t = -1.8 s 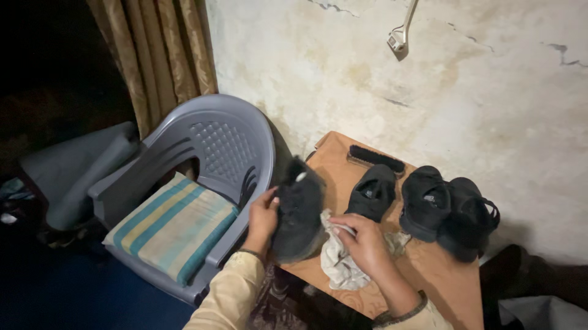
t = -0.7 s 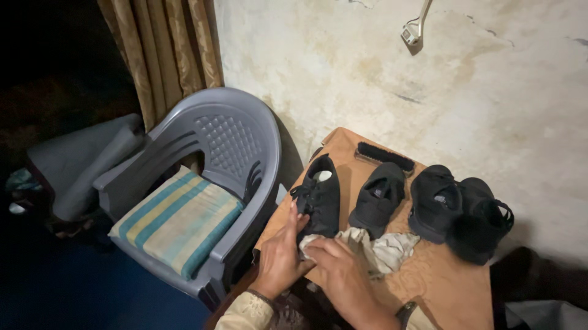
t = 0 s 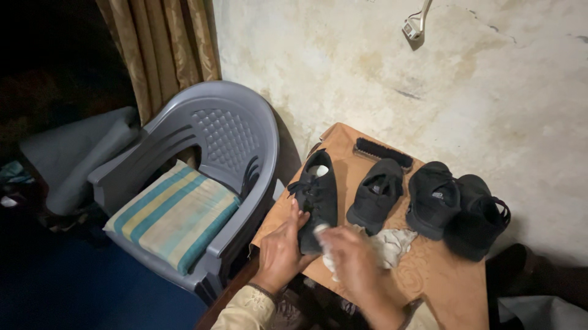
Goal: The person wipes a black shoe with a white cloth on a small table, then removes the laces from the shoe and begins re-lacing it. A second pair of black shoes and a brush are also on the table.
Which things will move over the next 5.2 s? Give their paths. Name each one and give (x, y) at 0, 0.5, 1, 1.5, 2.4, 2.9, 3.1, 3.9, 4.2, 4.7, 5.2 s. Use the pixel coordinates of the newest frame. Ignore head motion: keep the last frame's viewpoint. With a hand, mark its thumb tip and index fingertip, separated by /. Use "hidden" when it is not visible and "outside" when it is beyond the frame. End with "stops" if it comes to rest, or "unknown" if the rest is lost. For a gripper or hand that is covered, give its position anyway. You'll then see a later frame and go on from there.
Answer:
black lace-up shoe: (318, 200) (307, 197) (301, 194) (306, 192) (314, 187) (312, 185) (300, 191) (310, 185) stops
white cloth: (379, 248) (353, 253) (361, 255) (378, 249) (372, 250) (374, 247) (345, 249) (353, 251) (378, 246) (373, 247) (370, 248)
left hand: (318, 253)/(291, 197) (309, 239)/(298, 207) (309, 240)/(301, 208) (306, 240)/(300, 207) (304, 232)/(302, 206) (304, 236)/(303, 209) (291, 230)/(284, 203) (305, 227)/(298, 199) stops
right hand: (331, 244)/(320, 232) (358, 222)/(352, 209) (328, 223)/(320, 216) (321, 240)/(313, 234) (303, 247)/(298, 237) (314, 244)/(302, 231) (347, 208)/(339, 199) (327, 208)/(315, 201) (316, 223)/(303, 220) (322, 225)/(308, 213) (318, 217)/(308, 212)

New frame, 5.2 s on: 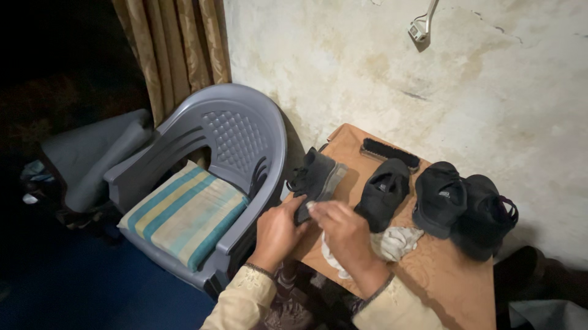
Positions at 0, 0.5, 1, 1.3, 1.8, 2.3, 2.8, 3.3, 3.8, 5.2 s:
black lace-up shoe: (316, 183) (314, 184) (310, 201) (305, 201) (311, 196) (311, 193) (307, 195) (308, 199) (310, 200) (314, 198)
white cloth: (375, 245) (348, 245) (348, 245) (355, 251) (380, 246) (383, 245) (372, 245) (348, 247) (349, 241) (351, 252)
left hand: (308, 223)/(303, 197) (308, 223)/(302, 197) (287, 235)/(288, 199) (282, 224)/(286, 195) (299, 223)/(292, 209) (303, 224)/(291, 196) (302, 228)/(287, 185) (302, 229)/(286, 184) (302, 231)/(286, 182) (317, 232)/(317, 199)
right hand: (323, 213)/(313, 208) (340, 208)/(331, 199) (352, 202)/(345, 200) (338, 201)/(336, 193) (312, 221)/(301, 213) (314, 219)/(306, 211) (325, 210)/(317, 205) (339, 202)/(330, 196) (343, 193)/(334, 190) (334, 208)/(329, 201)

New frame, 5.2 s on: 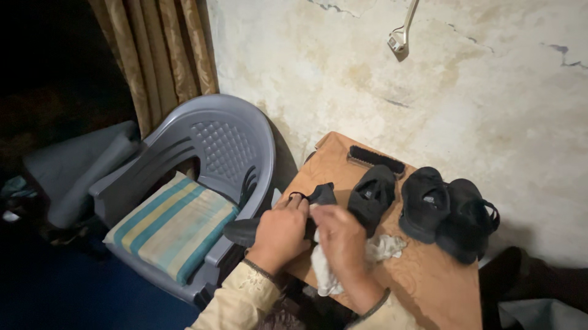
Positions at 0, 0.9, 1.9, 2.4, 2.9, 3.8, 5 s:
black lace-up shoe: (301, 207) (291, 218) (289, 219) (298, 210) (280, 219) (305, 206) (304, 188)
white cloth: (338, 260) (333, 263) (339, 257) (357, 253) (338, 265) (355, 256) (319, 244)
left hand: (305, 241)/(304, 208) (305, 246)/(302, 208) (303, 245)/(301, 210) (293, 237)/(297, 196) (315, 247)/(308, 205) (304, 181)/(301, 179) (301, 157)/(307, 175)
right hand: (321, 216)/(316, 209) (328, 219)/(319, 214) (333, 206)/(321, 199) (387, 219)/(383, 208) (335, 228)/(335, 221) (374, 226)/(370, 215) (331, 209)/(321, 188)

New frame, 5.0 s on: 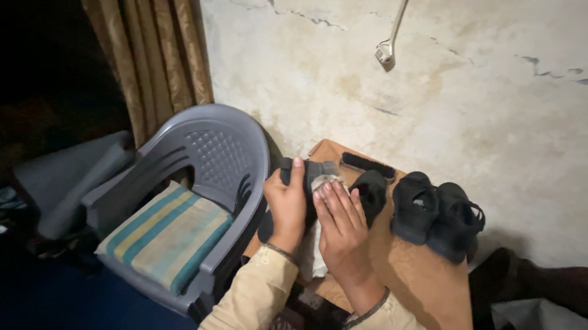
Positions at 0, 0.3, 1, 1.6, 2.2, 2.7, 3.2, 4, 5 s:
black lace-up shoe: (301, 188) (308, 195) (305, 189) (295, 192) (307, 203) (311, 208) (310, 210) (303, 223) (310, 221)
white cloth: (317, 238) (326, 235) (318, 234) (310, 234) (326, 240) (397, 226) (338, 223) (319, 223) (326, 226)
left hand: (299, 158)/(304, 176) (315, 174)/(318, 192) (303, 158)/(307, 174) (300, 170)/(304, 187) (315, 186)/(315, 201) (308, 205)/(313, 204) (312, 207)/(314, 210) (309, 226)/(313, 219) (309, 197)/(323, 205)
right hand: (327, 206)/(318, 186) (333, 172)/(326, 168) (327, 190)/(321, 169) (318, 191)/(318, 178) (340, 176)/(333, 173) (420, 199)/(410, 188) (340, 225)/(335, 209) (321, 228)/(312, 215) (332, 230)/(322, 215)

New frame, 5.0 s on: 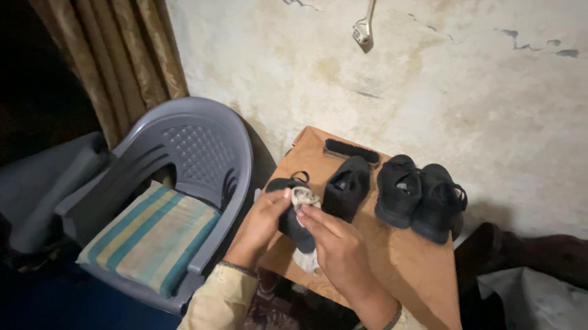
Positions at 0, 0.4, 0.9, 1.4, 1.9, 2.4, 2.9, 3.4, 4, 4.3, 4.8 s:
black lace-up shoe: (291, 218) (306, 218) (312, 219) (331, 217) (337, 189) (326, 182) (350, 171) (410, 185) (437, 209) (426, 191) (442, 184)
white cloth: (306, 225) (318, 250) (329, 254) (351, 261) (364, 267) (342, 273) (350, 267) (399, 271) (454, 307) (438, 286) (436, 287)
left hand: (289, 193)/(304, 201) (303, 190)/(312, 199) (306, 180)/(311, 195) (331, 171)/(329, 190) (329, 148)/(335, 170) (336, 139)/(331, 155) (352, 120)/(342, 142) (410, 129)/(398, 155) (443, 152)/(430, 170) (423, 139)/(416, 160) (427, 131)/(427, 148)
right hand: (313, 228)/(301, 214) (319, 207)/(312, 195) (325, 205)/(319, 193) (349, 203)/(345, 192) (358, 240)/(358, 229) (343, 215)/(341, 208) (375, 218)/(376, 200) (402, 237)/(402, 223) (494, 226)/(513, 210) (445, 241)/(450, 225) (443, 243)/(450, 229)

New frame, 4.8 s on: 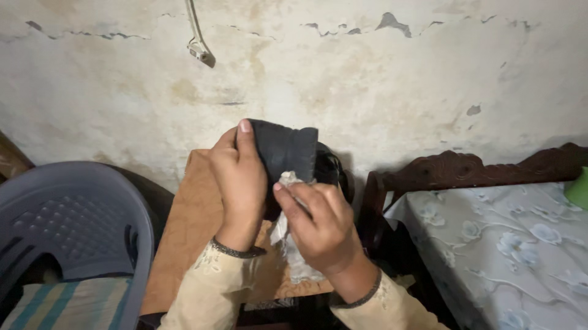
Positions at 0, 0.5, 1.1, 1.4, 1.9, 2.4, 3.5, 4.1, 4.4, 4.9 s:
black lace-up shoe: (276, 156) (257, 164) (181, 190) (193, 202) (163, 201) (58, 207) (198, 195) (207, 216) stops
black lace-up shoe: (213, 172) (213, 172) (213, 172) (213, 172) (163, 189) (64, 194) (232, 202) (239, 211) stops
white cloth: (290, 231) (290, 227) (300, 244) (288, 268) (248, 260) (191, 249) (255, 258) (419, 254) (454, 233) (523, 244)
left hand: (243, 121)/(256, 133) (243, 125)/(248, 131) (184, 178)/(184, 170) (199, 206)/(198, 185) (192, 220)/(187, 202) (106, 244)/(91, 231) (226, 231)/(221, 215) (380, 243)/(375, 239) (426, 243)/(439, 228) (397, 186)/(403, 186)
right hand: (287, 197)/(280, 185) (309, 145)/(306, 137) (316, 191)/(325, 182) (291, 265)/(304, 228) (240, 263)/(255, 232) (164, 224)/(163, 204) (263, 278)/(247, 276) (426, 226)/(429, 222) (461, 209)/(459, 205) (412, 200)/(407, 180)

